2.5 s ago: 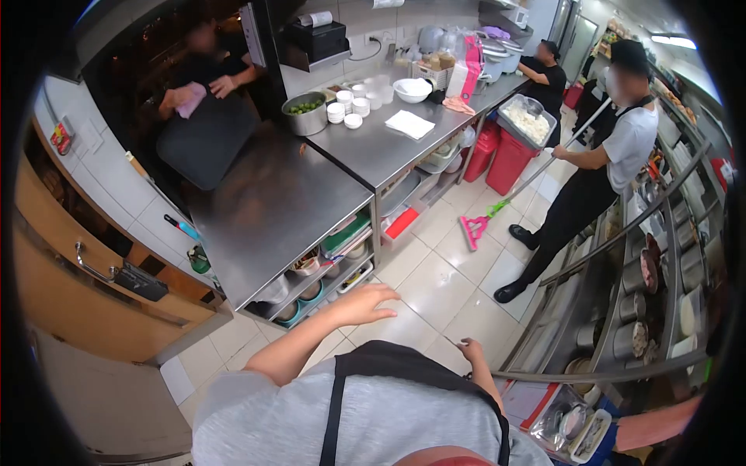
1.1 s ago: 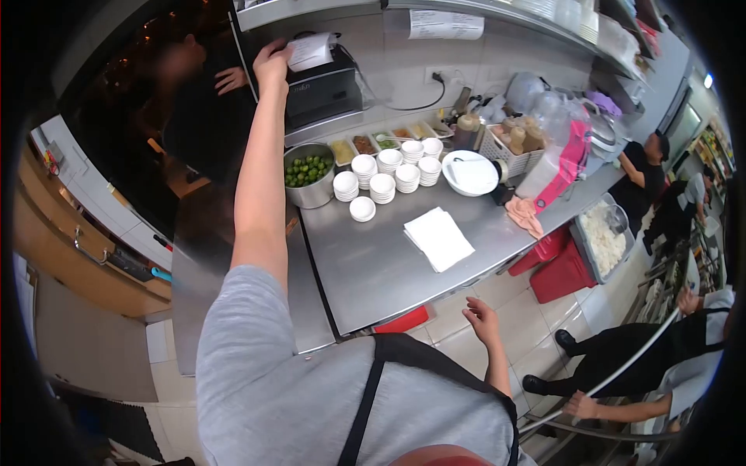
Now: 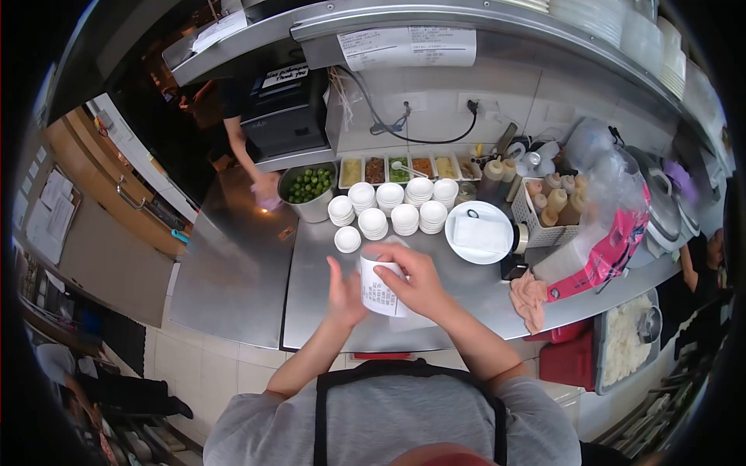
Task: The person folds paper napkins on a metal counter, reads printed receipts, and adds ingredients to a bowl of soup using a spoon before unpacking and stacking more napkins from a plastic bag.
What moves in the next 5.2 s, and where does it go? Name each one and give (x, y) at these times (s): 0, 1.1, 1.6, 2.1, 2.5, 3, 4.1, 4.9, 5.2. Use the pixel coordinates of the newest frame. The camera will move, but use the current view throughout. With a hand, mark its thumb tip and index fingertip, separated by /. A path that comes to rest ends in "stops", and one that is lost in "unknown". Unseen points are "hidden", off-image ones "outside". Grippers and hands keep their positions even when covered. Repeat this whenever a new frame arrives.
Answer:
printed paper receipt: (382, 288) (337, 246) (456, 334) outside hidden hidden hidden hidden hidden
left hand: (331, 253)/(378, 248) (337, 253)/(339, 241) (448, 299)/(468, 296) (530, 385)/(544, 386) unknown
right hand: (382, 267)/(369, 249) (500, 138)/(502, 116) (465, 342)/(464, 318) (529, 463)/(542, 449) unknown

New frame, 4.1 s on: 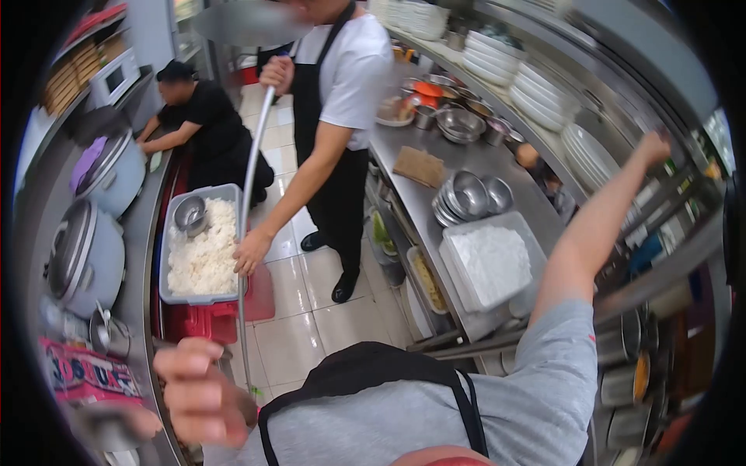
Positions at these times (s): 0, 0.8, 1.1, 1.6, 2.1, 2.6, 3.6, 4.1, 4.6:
left hand: (242, 437)/(212, 428) outside unknown
right hand: (655, 129)/(661, 122) (367, 326)/(360, 318) (335, 376)/(333, 364) (288, 412)/(286, 399) (267, 414)/(267, 401) outside outside unknown

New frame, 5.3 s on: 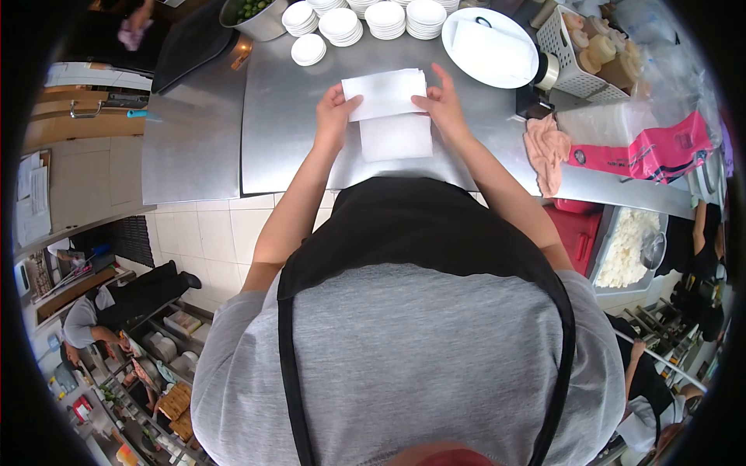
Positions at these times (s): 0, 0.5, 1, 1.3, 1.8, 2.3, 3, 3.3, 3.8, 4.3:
bunch of folded white napkins: (385, 93) (390, 105) (390, 106) (391, 106) (393, 96) (489, 47) stops
bunch of folded white napkins: hidden hidden hidden hidden hidden hidden (394, 137) (393, 134) (391, 103) (393, 101)
left hand: (360, 94)/(353, 82) (361, 103)/(354, 96) (364, 104)/(355, 97) (363, 105)/(354, 97) (372, 98)/(360, 79) (460, 25)/(448, 7) (383, 146)/(382, 136) (377, 131)/(376, 132) (363, 88)/(364, 87) (414, 127)/(415, 93)
right hand: (414, 98)/(434, 65) (420, 112)/(431, 83) (421, 113)/(425, 84) (422, 100)/(423, 105) (427, 95)/(435, 83) (528, 54)/(544, 43) (419, 137)/(417, 136) (414, 138)/(414, 132) (414, 98)/(426, 101) (419, 103)/(425, 99)

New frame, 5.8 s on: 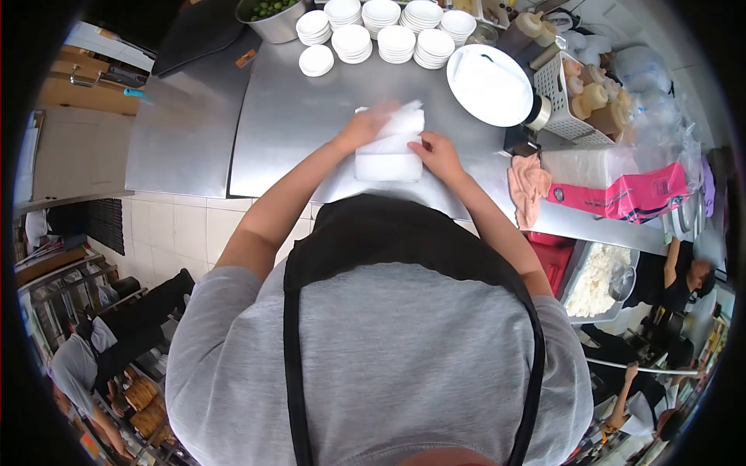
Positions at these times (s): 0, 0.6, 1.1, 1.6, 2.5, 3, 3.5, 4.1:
bunch of folded white napkins: (394, 120) (392, 120) (394, 125) (395, 120) (386, 93) (384, 92) (376, 81) (396, 118)
left hand: (383, 117)/(395, 102) (402, 144)/(410, 115) (404, 143)/(418, 125) (381, 120)/(393, 104) (373, 107)/(379, 91) (371, 106)/(375, 89) (365, 94)/(365, 82) (390, 131)/(400, 107)
right hand: (413, 144)/(419, 143) (412, 130)/(418, 112) (408, 174)/(406, 157) (413, 156)/(414, 150) (399, 172)/(401, 164) (401, 168)/(405, 166) (406, 156)/(411, 152) (407, 126)/(416, 121)

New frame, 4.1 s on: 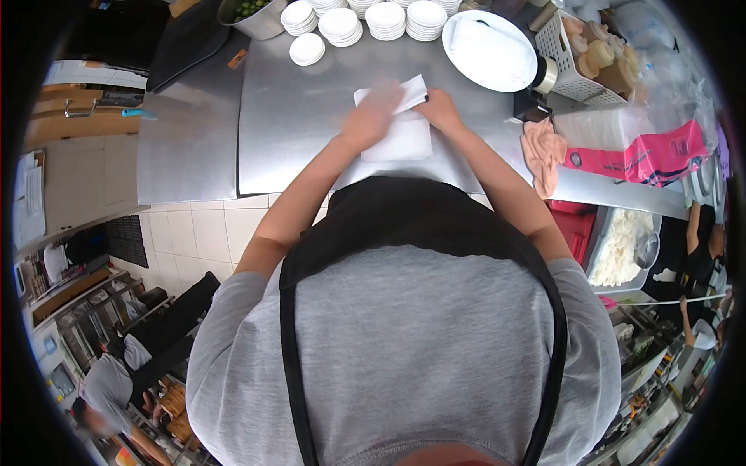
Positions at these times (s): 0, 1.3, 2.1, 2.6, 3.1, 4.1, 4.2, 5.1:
bunch of folded white napkins: (396, 96) (394, 100) (389, 81) (386, 70) (395, 92) stops
left hand: (392, 109)/(398, 84) (398, 128)/(416, 107) unknown
right hand: (410, 102)/(418, 96) (423, 135)/(420, 123) (418, 150)/(416, 144) (415, 123)/(421, 119) (411, 100)/(417, 86) (422, 148)/(418, 140) (422, 148)/(419, 141) (419, 137)/(418, 126)

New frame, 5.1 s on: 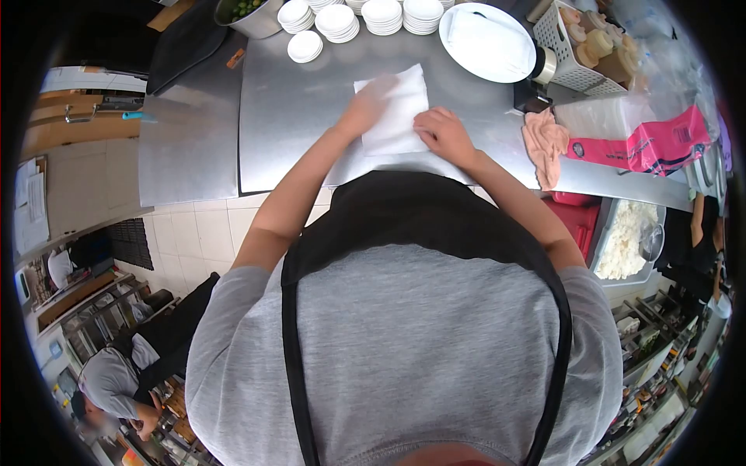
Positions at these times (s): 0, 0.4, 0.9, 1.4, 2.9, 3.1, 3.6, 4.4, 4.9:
bunch of folded white napkins: (393, 85) (387, 53) (394, 90) (395, 90) (396, 90) (396, 90) (376, 45) (394, 90) (394, 89)
left hand: (388, 96)/(392, 74) (372, 70)/(374, 48) (405, 111)/(409, 84) (397, 107)/(404, 83) (394, 109)/(403, 81) (393, 108)/(403, 81) (368, 65)/(362, 50) (402, 114)/(407, 84) (389, 111)/(399, 83)
right hand: (419, 129)/(418, 119) (410, 88)/(420, 88) (427, 104)/(432, 83) (424, 142)/(416, 131) (421, 146)/(415, 133) (423, 142)/(415, 132) (409, 92)/(421, 94) (425, 124)/(426, 107) (422, 138)/(419, 134)

